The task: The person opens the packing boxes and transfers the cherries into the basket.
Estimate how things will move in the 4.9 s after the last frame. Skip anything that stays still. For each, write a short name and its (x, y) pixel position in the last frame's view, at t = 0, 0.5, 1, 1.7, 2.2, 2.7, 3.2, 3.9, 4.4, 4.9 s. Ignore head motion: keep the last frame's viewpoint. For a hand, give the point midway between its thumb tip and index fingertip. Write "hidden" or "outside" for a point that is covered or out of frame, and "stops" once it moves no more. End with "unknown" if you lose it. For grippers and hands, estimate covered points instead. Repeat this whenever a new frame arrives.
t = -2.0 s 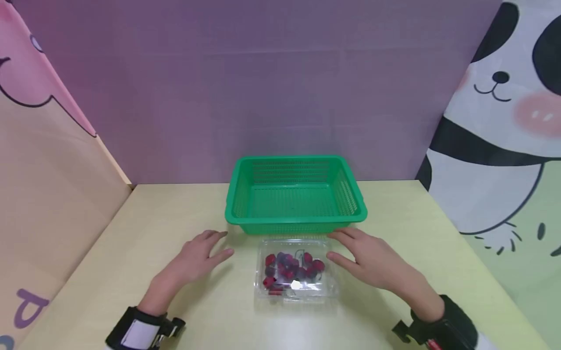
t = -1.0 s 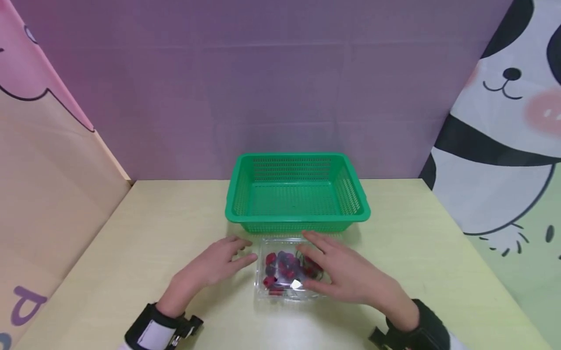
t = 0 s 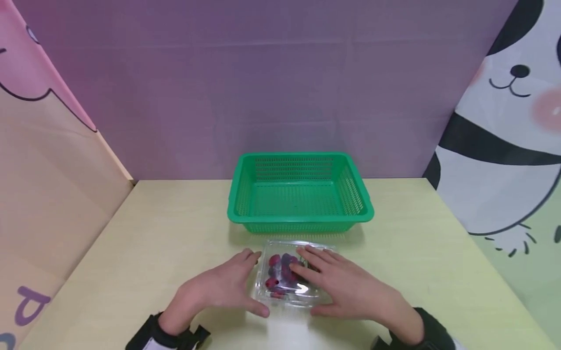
left hand: (267, 280) (268, 280) (271, 282) (273, 274) (273, 268) stops
right hand: (302, 289) (301, 285) (303, 286) (299, 285) (297, 280) (296, 277) (297, 277) (298, 281) stops

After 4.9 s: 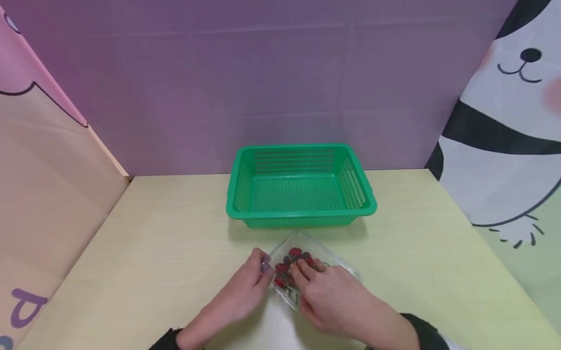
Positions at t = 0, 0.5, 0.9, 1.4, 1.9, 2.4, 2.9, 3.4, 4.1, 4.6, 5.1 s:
clear plastic clamshell box: (307, 271) (306, 273) (305, 282) (308, 284) (310, 282) (313, 281) (318, 279) stops
left hand: (274, 266) (278, 263) (278, 265) (275, 263) (268, 256) (265, 251) (265, 248) (264, 245) (266, 241) (268, 236) (276, 239)
right hand: (297, 280) (299, 278) (304, 269) (321, 255) (342, 238) (366, 242) (380, 257) (380, 274) (373, 282) (354, 251) (324, 252)

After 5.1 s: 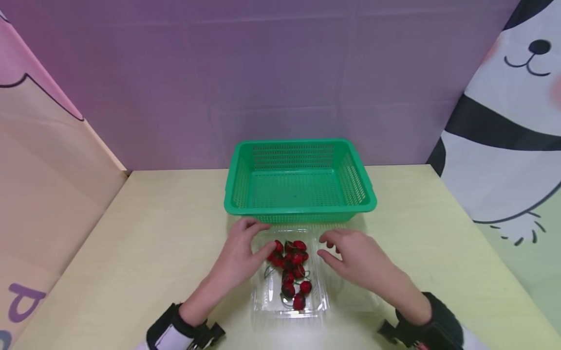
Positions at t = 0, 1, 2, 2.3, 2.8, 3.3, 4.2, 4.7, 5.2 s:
pair of red cherries: (295, 246) (291, 244) (292, 242) (294, 241) (295, 233) (293, 219) (271, 195) (261, 192) (252, 203)
left hand: (274, 236) (290, 242) (291, 246) (290, 242) (288, 234) (284, 223) (264, 202) (255, 197) (251, 196)
right hand: (322, 250) (296, 259) (295, 262) (296, 262) (297, 261) (298, 261) stops

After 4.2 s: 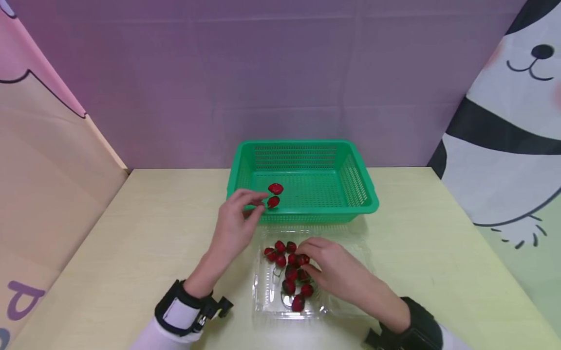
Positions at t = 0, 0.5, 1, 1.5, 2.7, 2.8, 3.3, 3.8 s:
pair of red cherries: (274, 195) (264, 192) (255, 203) (255, 201) hidden hidden hidden hidden
pair of red cherries: (298, 264) (299, 264) (299, 262) (300, 260) (302, 249) (303, 248) (303, 244) (307, 233)
left hand: (267, 202) (258, 197) (254, 196) (256, 197) (273, 208) (273, 208) (274, 209) (277, 212)
right hand: (300, 262) (302, 260) (302, 258) (303, 255) (307, 247) (307, 246) (308, 246) (315, 234)

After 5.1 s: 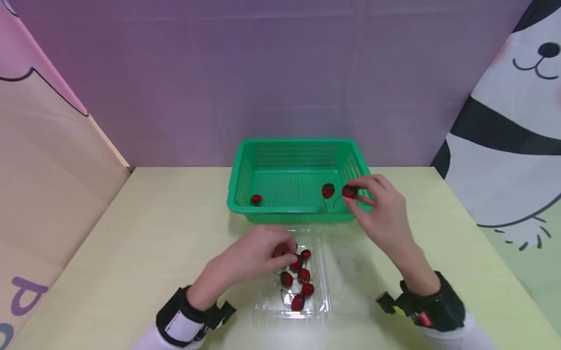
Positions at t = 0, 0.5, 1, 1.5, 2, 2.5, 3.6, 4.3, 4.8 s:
pair of red cherries: (339, 192) (345, 189) (345, 188) (345, 189) (326, 182) stops
left hand: (296, 258) (296, 274) (294, 281) (291, 282) (288, 281) (284, 278) (288, 269) (279, 260) (283, 258)

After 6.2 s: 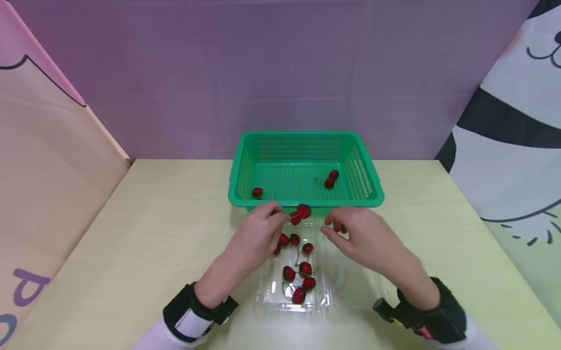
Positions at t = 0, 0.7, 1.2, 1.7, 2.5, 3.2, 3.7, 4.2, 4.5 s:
pair of red cherries: (300, 215) (290, 195) (281, 187) (276, 186) (268, 186) (257, 186) (258, 193) stops
left hand: (289, 223) (278, 204) (270, 197) (265, 195) stops
right hand: (325, 231) (316, 249) (309, 262) (306, 268) (307, 279) (305, 280) (304, 276) (305, 273) (304, 269)

